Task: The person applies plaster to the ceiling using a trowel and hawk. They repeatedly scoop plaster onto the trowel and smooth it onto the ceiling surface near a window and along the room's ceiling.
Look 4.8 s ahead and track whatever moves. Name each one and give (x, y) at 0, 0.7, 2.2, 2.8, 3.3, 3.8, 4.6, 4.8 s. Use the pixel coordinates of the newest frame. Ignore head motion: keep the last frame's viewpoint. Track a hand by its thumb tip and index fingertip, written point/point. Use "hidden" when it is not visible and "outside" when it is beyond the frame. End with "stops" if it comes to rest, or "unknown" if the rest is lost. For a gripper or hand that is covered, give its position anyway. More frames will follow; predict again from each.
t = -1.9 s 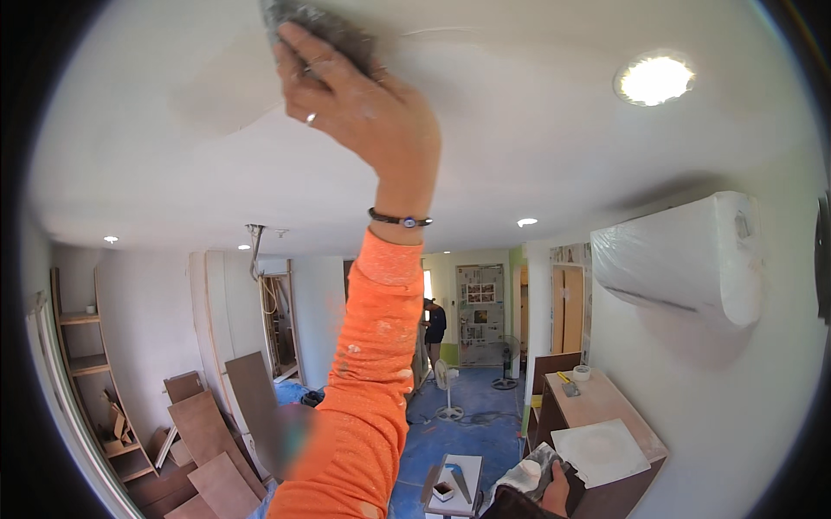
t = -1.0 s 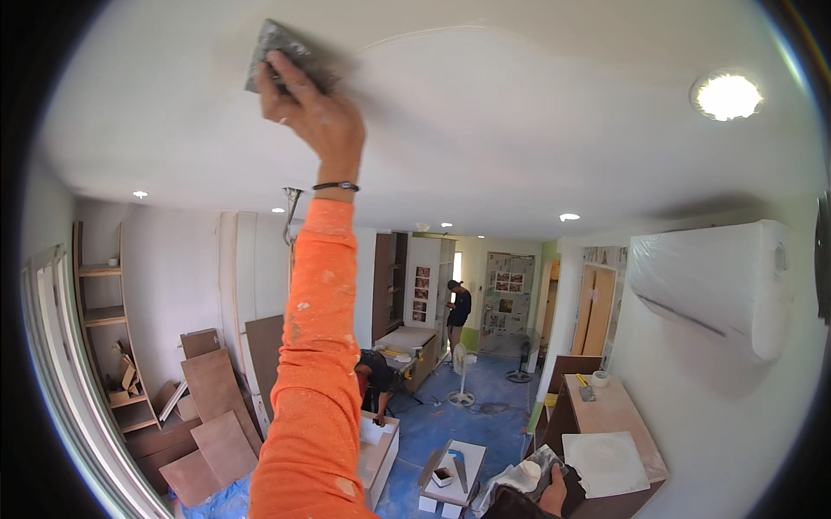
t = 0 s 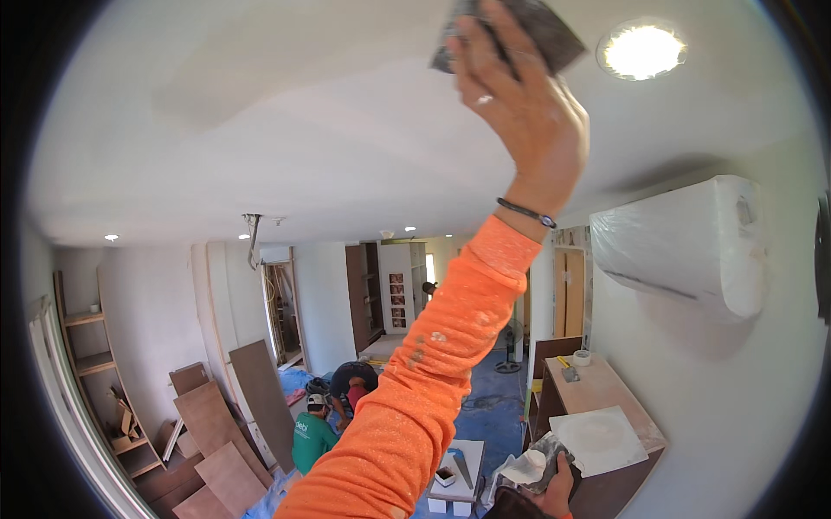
metal plastering blade: (509, 35) (449, 442) outside (151, 119) (221, 482) outside (260, 518) outside
metal hawk plate with plaster: (538, 465) (482, 443) (236, 498) (256, 479) (242, 448) (272, 505) (253, 487) (237, 498)
left hand: (528, 66)/(499, 12) (430, 454)/(466, 445) outside/(529, 1) (128, 137)/(171, 116) (213, 484)/(207, 486) outside outside/(251, 505) outside
right hand: (562, 452)/(543, 448) (479, 447)/(483, 427) (240, 473)/(223, 474) (260, 458)/(243, 459) (253, 427)/(234, 432) (244, 478)/(236, 498) (254, 477)/(248, 482) (243, 491)/(238, 496)

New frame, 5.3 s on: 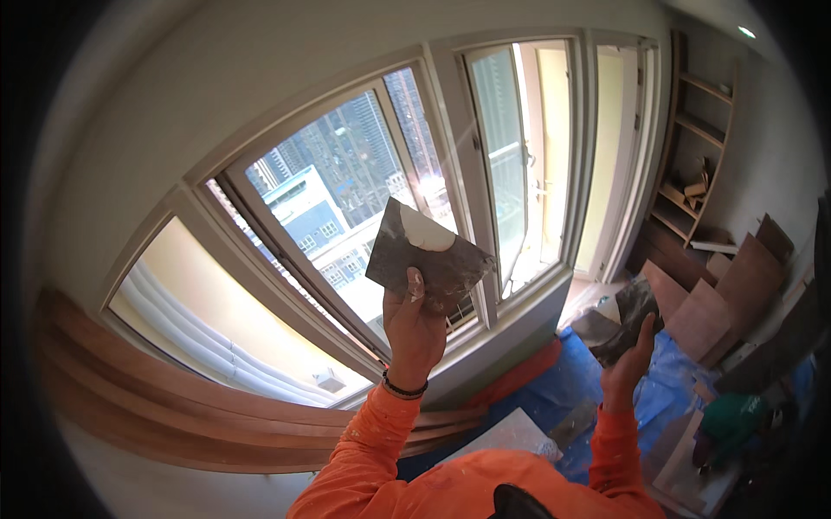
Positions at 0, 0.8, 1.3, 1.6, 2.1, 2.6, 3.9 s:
metal hawk plate with plaster: (617, 320) (586, 249) (587, 254) (582, 258) (612, 268) (647, 286) (610, 272)
right hand: (655, 320)/(641, 304) (608, 237)/(594, 219) (622, 237)/(596, 221) (617, 240)/(593, 229) (647, 255)/(625, 239) (682, 282)/(663, 267) (636, 256)/(618, 240)

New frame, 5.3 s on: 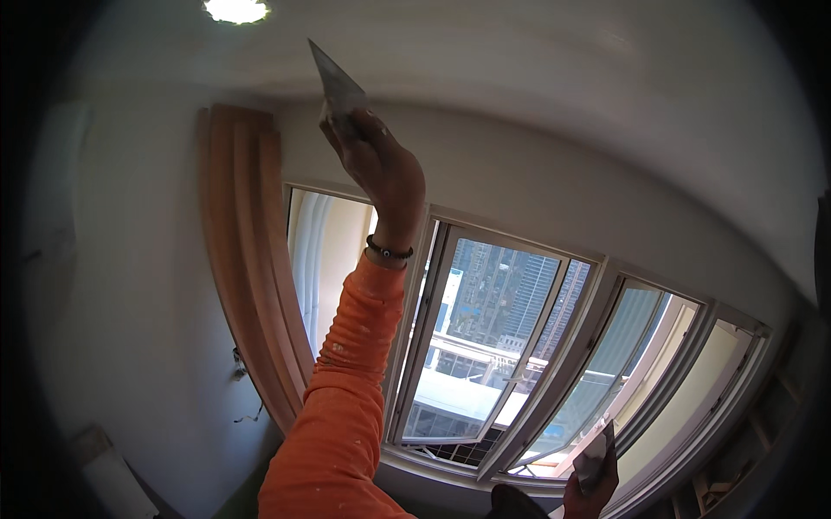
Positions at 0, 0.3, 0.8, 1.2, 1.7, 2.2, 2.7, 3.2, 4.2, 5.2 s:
metal plastering blade: (338, 88) (293, 10) outside (713, 106) (642, 479) (329, 52) outside (729, 136) (336, 18) (753, 189)
metal hawk plate with plaster: (595, 457) (590, 451) (603, 470) (625, 499) (618, 461) (604, 439) (611, 467) (629, 505) (617, 464) (653, 501)
left hand: (363, 118)/(345, 106) (321, 11)/outside outside (716, 127)/(716, 86) (612, 479)/(656, 472) (374, 66)/(320, 33) outside (726, 161)/(735, 124) (358, 22)/(303, 0) (746, 217)/(766, 186)
right hand: (595, 451)/(607, 430) (591, 447)/(603, 425) (613, 471)/(615, 452) (612, 500)/(646, 483) (605, 476)/(619, 460) (598, 438)/(613, 415) (609, 463)/(622, 447) (635, 504)/(645, 490) (604, 467)/(622, 447) (652, 505)/(663, 494)

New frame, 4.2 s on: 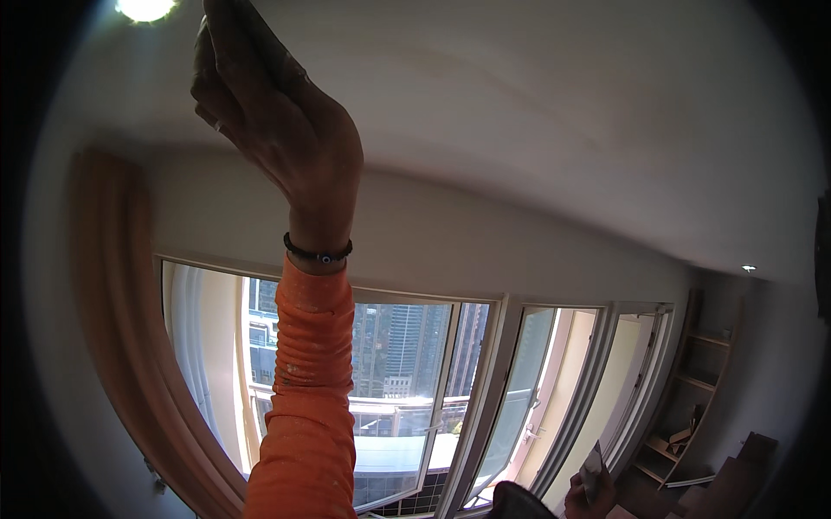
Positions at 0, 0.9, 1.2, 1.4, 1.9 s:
metal plastering blade: (264, 39) (657, 214) (581, 396) (525, 492) (485, 499)
metal hawk plate with plaster: (592, 470) (639, 479) (622, 485) (595, 478) (541, 497)
left hand: (288, 51)/(233, 2) (650, 238)/(671, 209) (579, 406)/(580, 395) (520, 493)/(519, 485) (478, 502)/(474, 486)
right hand: (582, 477)/(588, 455) (641, 481)/(643, 469) (643, 481)/(636, 470) (624, 474)/(611, 463) (551, 488)/(529, 502)

